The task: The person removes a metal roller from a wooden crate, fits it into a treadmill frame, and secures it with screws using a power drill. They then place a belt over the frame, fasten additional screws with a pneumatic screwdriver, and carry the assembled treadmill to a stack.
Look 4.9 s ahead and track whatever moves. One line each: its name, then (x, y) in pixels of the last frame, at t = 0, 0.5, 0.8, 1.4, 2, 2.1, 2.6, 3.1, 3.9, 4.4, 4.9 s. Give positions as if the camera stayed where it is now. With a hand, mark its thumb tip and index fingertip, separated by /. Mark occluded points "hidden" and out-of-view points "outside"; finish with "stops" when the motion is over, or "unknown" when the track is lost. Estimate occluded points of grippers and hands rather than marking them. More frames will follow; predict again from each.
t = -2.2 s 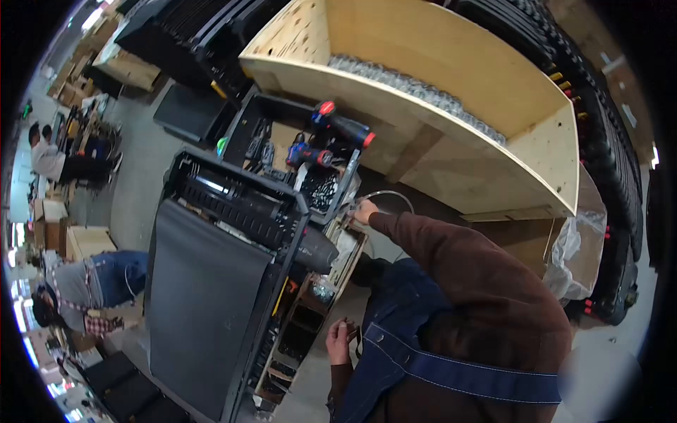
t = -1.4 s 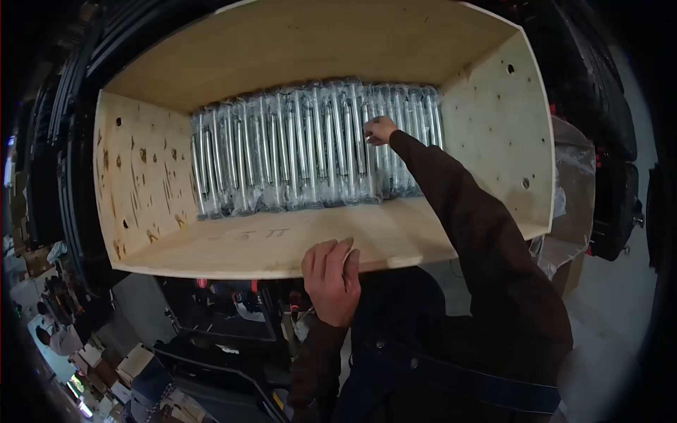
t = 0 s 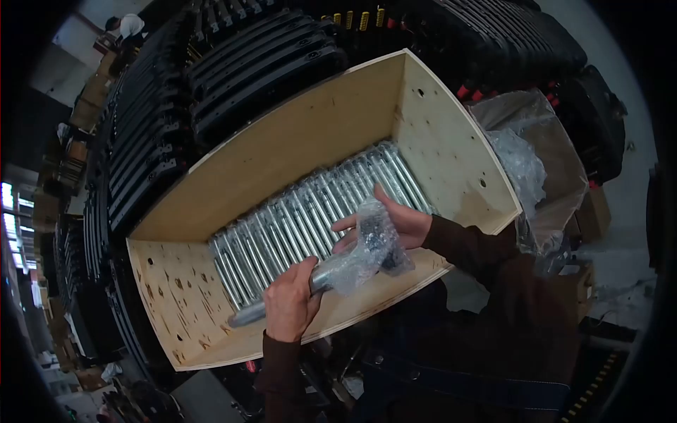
metal roller with black pulley: (309, 284) (356, 337) (361, 373) outside outside stops
piece of bubble wrap: (368, 249) (527, 133) hidden hidden hidden hidden hidden hidden hidden hidden hidden
left hand: (319, 289)/(316, 259) (383, 360)/(371, 347) (368, 400)/(368, 390) outside outside outside (349, 419)/outside outside outside outside outside
right hand: (368, 199)/(342, 245) (555, 137)/(550, 134) (449, 187)/(445, 175) (289, 419)/(289, 417) (295, 403)/(297, 401) (295, 400)/(297, 397) (331, 383)/(327, 374) (371, 417)/(365, 410) outside outside outside/(334, 420)

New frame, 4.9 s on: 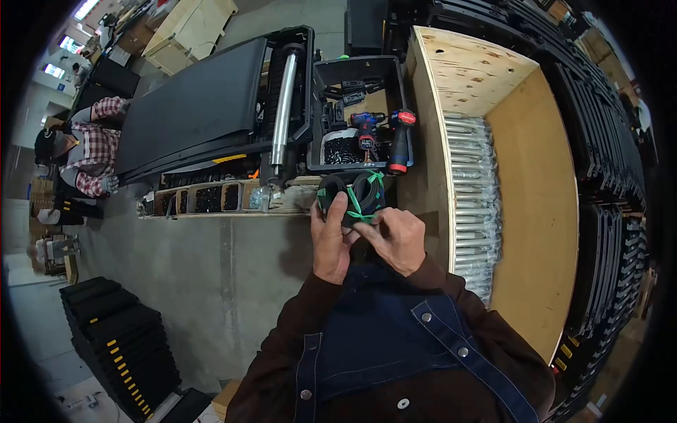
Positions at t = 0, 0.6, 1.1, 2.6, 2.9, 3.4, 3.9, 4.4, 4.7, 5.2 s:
bundle of black rubber belts: (350, 197) (353, 212) (358, 218) (323, 225) (325, 221) (340, 221) (346, 240) (393, 281) (386, 289) (309, 234)
green tie ribbons: (360, 209) (485, 208) (449, 211) (424, 171) (378, 222) (403, 211) (520, 185) outside hidden hidden
left hand: (341, 196)/(336, 190) (363, 219)/(322, 184) (373, 229)/(341, 184) (318, 229)/(316, 213) (319, 225)/(320, 207) (333, 226)/(335, 206) (328, 235)/(345, 225) (390, 270)/(402, 269) (377, 288)/(400, 271) (296, 235)/(303, 208)
right hand: (362, 227)/(377, 221) (552, 169)/(543, 185) (380, 223)/(371, 206) (438, 167)/(443, 161) (356, 233)/(368, 224) (387, 209)/(385, 206) (552, 197)/(548, 196) outside outside (303, 246)/(319, 216)

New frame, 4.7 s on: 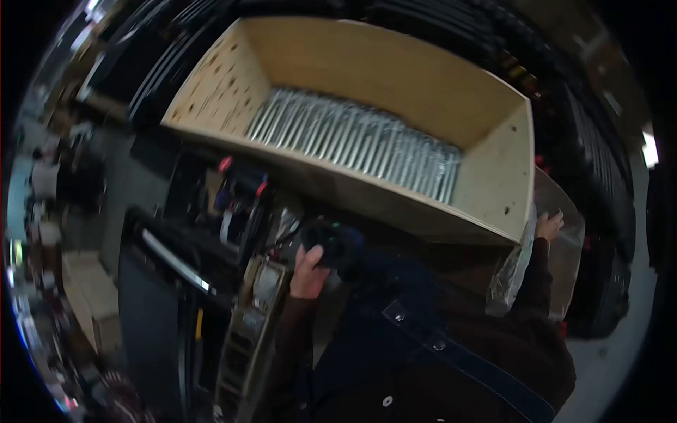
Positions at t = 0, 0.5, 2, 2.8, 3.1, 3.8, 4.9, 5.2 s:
metal roller with black pulley: (175, 261) (175, 261) (175, 261) (155, 261) (162, 274) (177, 293) (198, 305) (205, 289)
bundle of black rubber belts: (329, 242) (263, 285) (201, 180) (197, 176) (211, 181) stops
black rubber drive belt: hidden hidden hidden hidden hidden hidden (129, 262) (147, 282)
left hand: (317, 251)/(322, 222) (251, 299)/(241, 283) (149, 260)/(152, 263) (118, 232)/(128, 232) (124, 255)/(132, 248) (139, 276)/(143, 270) (154, 303)/(160, 280) (168, 297)/(168, 281)
right hand: (545, 210)/(556, 208) (259, 298)/(251, 274) (204, 173)/(204, 170) (189, 174)/(190, 171) (210, 180)/(208, 175) (200, 172)/(203, 168) (126, 257)/(137, 263) (142, 278)/(153, 281)

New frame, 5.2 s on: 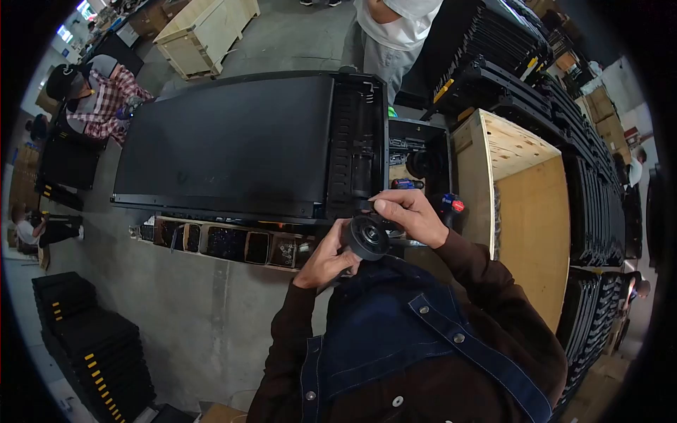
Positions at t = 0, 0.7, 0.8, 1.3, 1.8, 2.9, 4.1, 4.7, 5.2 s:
metal roller with black pulley: (355, 256) (350, 193) (352, 180) (312, 51) (297, 47) (301, 55) (333, 181) (331, 209) (331, 209)
black rubber drive belt: (367, 206) (370, 182) (373, 175) (366, 44) (356, 56) hidden hidden hidden hidden
left hand: (363, 252)/(363, 221) (360, 196)/(340, 166) (363, 182)/(343, 157) (379, 45)/(368, 34) (308, 77)/(307, 70) (306, 218)/(304, 220) (330, 215)/(321, 214) (320, 229)/(311, 226) (291, 259)/(289, 260)
right hand: (377, 205)/(368, 211) (367, 196)/(384, 187) (368, 186)/(388, 173) (368, 58)/(370, 59) (341, 31)/(348, 49) (303, 53)/(314, 67) (356, 63)/(359, 71) (376, 225)/(379, 228) (395, 226)/(394, 224)

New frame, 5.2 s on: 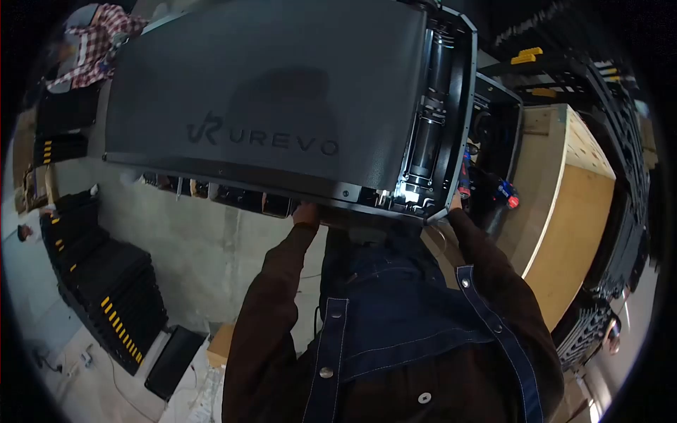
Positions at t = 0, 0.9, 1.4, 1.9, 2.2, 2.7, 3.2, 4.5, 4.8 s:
blue drill with long bit and red cap: (504, 197) (504, 197) (504, 197) (504, 197) (504, 197) (504, 197) (504, 197) (503, 267) (477, 273)
black bolt: hidden (406, 239) (377, 260) (387, 247) (410, 215) (398, 203) (399, 209) hidden hidden
left hand: (315, 210)/(313, 210) (321, 220)/(324, 216) (367, 251)/(369, 241) (379, 251)/(386, 245) (396, 211)/(411, 206) (391, 197)/(402, 199) (375, 205)/(390, 200) stops
right hand: (436, 188)/(435, 183) (415, 247)/(412, 239) (389, 272)/(391, 266) (386, 258)/(384, 252) (419, 225)/(421, 220) (403, 215)/(405, 211) (402, 214)/(409, 212) (487, 270)/(497, 258) (461, 284)/(464, 269)

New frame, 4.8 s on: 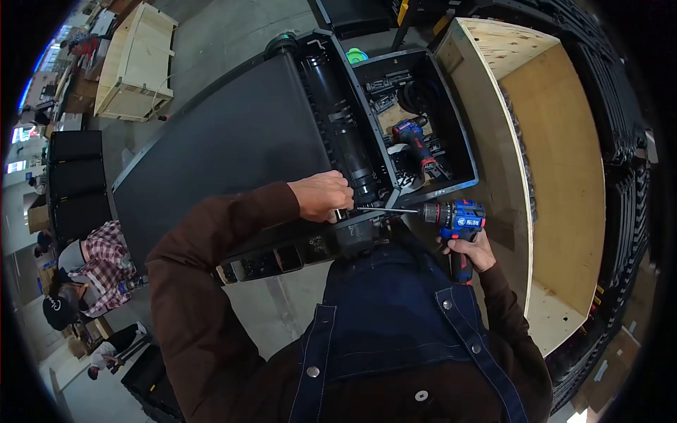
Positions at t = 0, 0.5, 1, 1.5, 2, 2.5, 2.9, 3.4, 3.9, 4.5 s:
blue drill with long bit and red cap: (460, 224) (463, 200) (458, 186) (451, 182) (453, 184) (467, 148) stops
blue drill with short bit: (413, 139) (413, 139) (413, 139) (413, 139) (413, 139) (413, 139) (413, 139) (416, 136) (475, 216) (432, 260)
left hand: (332, 223)/(345, 212) (333, 221)/(338, 210) (333, 220)/(345, 209) (333, 220)/(340, 209) (333, 221)/(344, 210) (336, 222)/(355, 210) (315, 252)/(310, 243) (320, 276)/(320, 274) (298, 254)/(291, 248) (291, 257)/(291, 254)
right hand: (450, 243)/(447, 228) (458, 220)/(451, 211) (454, 208)/(451, 206) (450, 203)/(444, 196) (453, 207)/(445, 195) (458, 158)/(471, 150) (450, 147)/(461, 135) (418, 146)/(427, 127) (466, 238)/(456, 227) (426, 276)/(423, 259)

